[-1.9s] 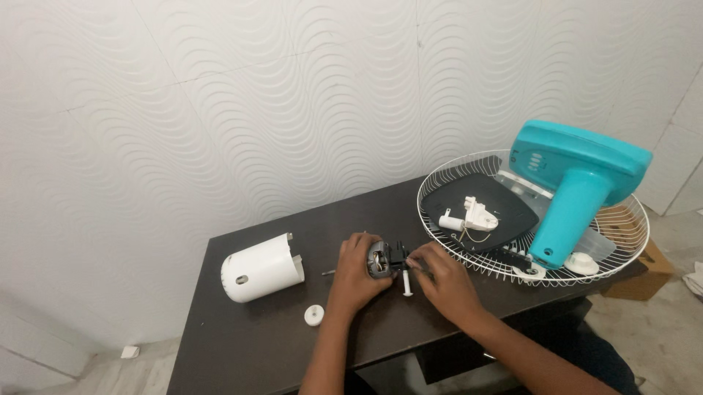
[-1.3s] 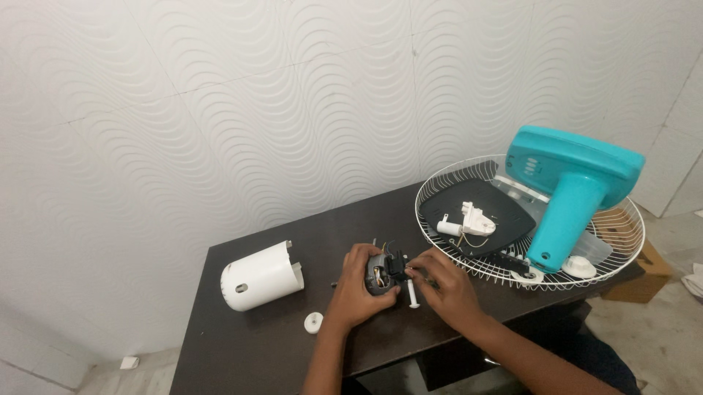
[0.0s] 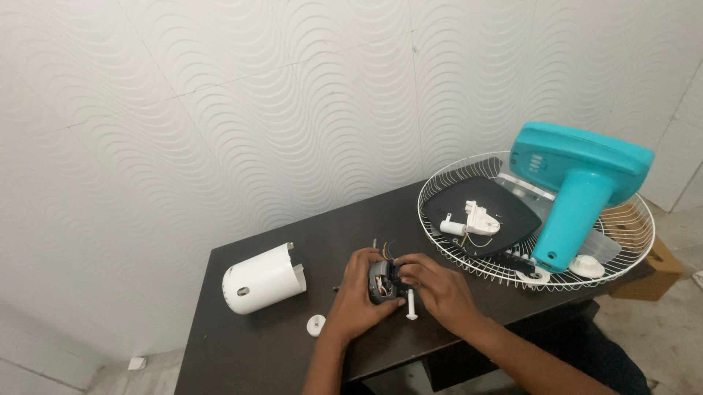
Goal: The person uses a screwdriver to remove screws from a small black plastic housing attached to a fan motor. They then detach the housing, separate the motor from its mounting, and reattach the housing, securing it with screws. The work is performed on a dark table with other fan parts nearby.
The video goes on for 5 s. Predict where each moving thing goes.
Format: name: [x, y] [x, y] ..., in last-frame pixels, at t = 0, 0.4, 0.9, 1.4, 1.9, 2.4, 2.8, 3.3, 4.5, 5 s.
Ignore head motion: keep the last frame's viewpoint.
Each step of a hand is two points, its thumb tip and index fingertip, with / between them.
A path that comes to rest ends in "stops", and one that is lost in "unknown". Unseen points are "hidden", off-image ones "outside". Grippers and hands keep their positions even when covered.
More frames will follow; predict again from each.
fan motor with black housing: [383, 281] [388, 278] [376, 262] [373, 263] [379, 272] [378, 274] [378, 273] [379, 273] [370, 278] [356, 273]
green-handled screwdriver: hidden hidden hidden hidden [421, 274] [417, 291] [418, 289] [418, 287] [410, 293] [393, 282]
left hand: [404, 304]/[380, 258] [410, 294]/[377, 258] [404, 265]/[364, 240] [399, 269]/[349, 239] [403, 284]/[373, 249] [408, 281]/[371, 248] [407, 283]/[372, 247] [408, 283]/[375, 248] [400, 285]/[368, 253] [385, 277]/[350, 256]
right hand: [404, 281]/[403, 274] [406, 266]/[401, 259] [383, 250]/[375, 241] [371, 258]/[361, 254] [402, 284]/[389, 285] [398, 298]/[385, 296] [395, 297]/[386, 293] [399, 294]/[387, 292] [392, 300]/[382, 300] [377, 291]/[367, 292]

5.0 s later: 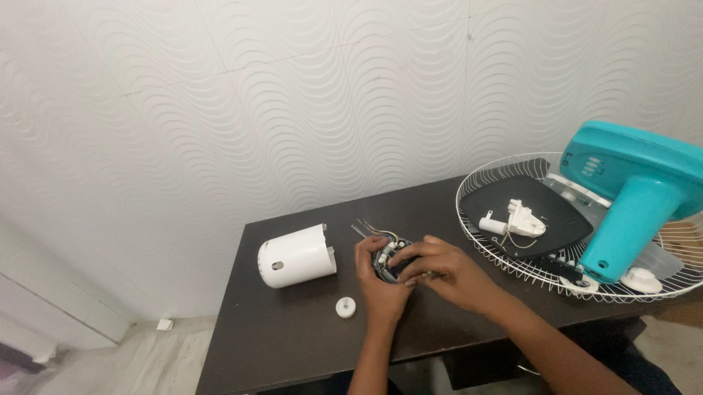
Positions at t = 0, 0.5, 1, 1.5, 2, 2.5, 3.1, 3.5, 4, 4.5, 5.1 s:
fan motor with black housing: [392, 261] [387, 258] [397, 262] [406, 263] [410, 264] [415, 264] [421, 266] [418, 272] [411, 273] [402, 267] [388, 264]
green-handled screwdriver: [429, 274] [422, 265] [444, 262] [455, 271] [462, 273] [470, 273] [477, 258] [475, 269] [461, 291] [452, 272] [469, 245]
left hand: [420, 269]/[387, 243] [422, 268]/[376, 239] [426, 271]/[388, 239] [437, 274]/[396, 246] [442, 277]/[401, 249] [446, 278]/[406, 250] [446, 280]/[408, 243] [446, 287]/[411, 245] [439, 285]/[406, 246] [427, 277]/[393, 245] [418, 268]/[377, 245]
right hand: [412, 281]/[402, 281] [406, 281]/[398, 279] [421, 274]/[410, 275] [435, 280]/[420, 279] [439, 286]/[426, 284] [446, 284]/[433, 282] [448, 270]/[439, 266] [444, 277]/[434, 275] [432, 287]/[421, 279] [426, 278]/[415, 275] [447, 248]/[446, 240]

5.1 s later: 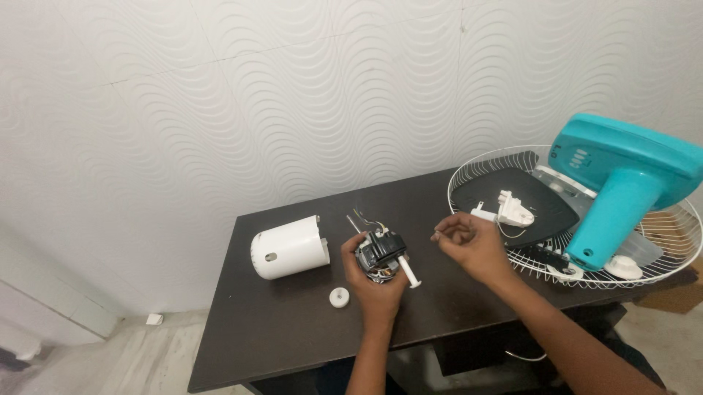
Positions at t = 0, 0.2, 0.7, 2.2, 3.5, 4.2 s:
fan motor with black housing: [380, 255] [376, 256] [376, 257] [398, 260] stops
green-handled screwdriver: [459, 235] [441, 249] [433, 241] hidden hidden hidden
small metal screw: [433, 238] [420, 250] [420, 246] hidden hidden hidden
left hand: [409, 258]/[369, 235] [406, 258]/[365, 237] [406, 259]/[364, 238] [408, 283]/[394, 240] [405, 281]/[394, 236] [413, 285]/[394, 236]
right hand: [438, 238]/[437, 230] [427, 250]/[428, 245] [422, 247]/[421, 244] [408, 283]/[400, 256] stops

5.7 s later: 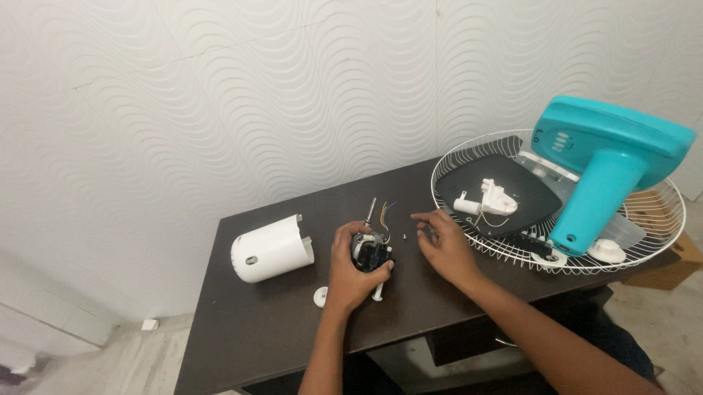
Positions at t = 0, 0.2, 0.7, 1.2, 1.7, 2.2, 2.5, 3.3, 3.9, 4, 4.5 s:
fan motor with black housing: [370, 252] [369, 252] [366, 253] [371, 250] [380, 244] [393, 247] stops
green-handled screwdriver: [431, 233] [423, 229] [415, 232] [424, 228] [434, 224] [416, 230] [416, 229] [414, 227] [410, 227] [409, 229] [418, 226]
left hand: [389, 265]/[367, 231] [386, 267]/[367, 231] [384, 266]/[364, 232] [391, 263]/[367, 230] [399, 260]/[379, 226] [409, 268]/[393, 230] [409, 268]/[393, 230] [411, 268]/[393, 226] [415, 266]/[392, 225] [417, 265]/[391, 223] [410, 262]/[390, 224]
right hand: [421, 235]/[414, 217] [408, 241]/[414, 225] [401, 241]/[406, 236] [400, 238]/[402, 234] [409, 230]/[403, 222] [400, 246]/[398, 241] [401, 246]/[401, 241] [397, 245]/[404, 244] [399, 244]/[407, 238] [400, 243]/[407, 239] [409, 228]/[418, 212]

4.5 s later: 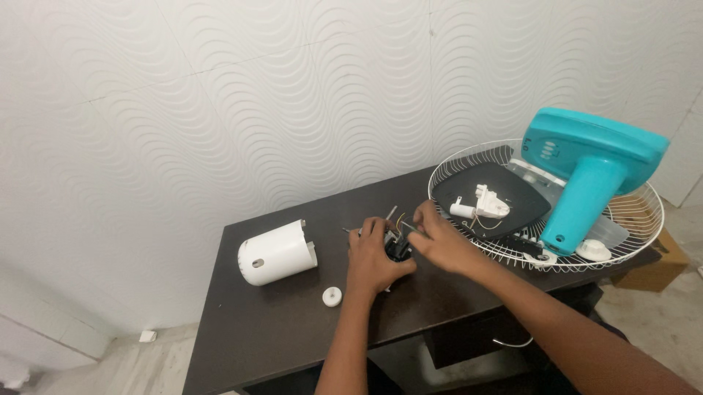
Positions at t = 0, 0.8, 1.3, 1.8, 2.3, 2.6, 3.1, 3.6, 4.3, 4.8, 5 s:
green-handled screwdriver: [417, 230] [426, 243] [421, 245] [417, 245] [421, 245] [413, 244] [413, 245] [412, 242] [427, 243] stops
right hand: [409, 233]/[417, 218] [416, 247]/[412, 240] [410, 247]/[415, 242] [412, 246]/[424, 256] [410, 248]/[419, 251] [409, 249]/[419, 246] [412, 247]/[425, 249] [410, 243]/[422, 247] [421, 248]/[423, 238] [417, 253]/[416, 243] [416, 251]/[416, 246]

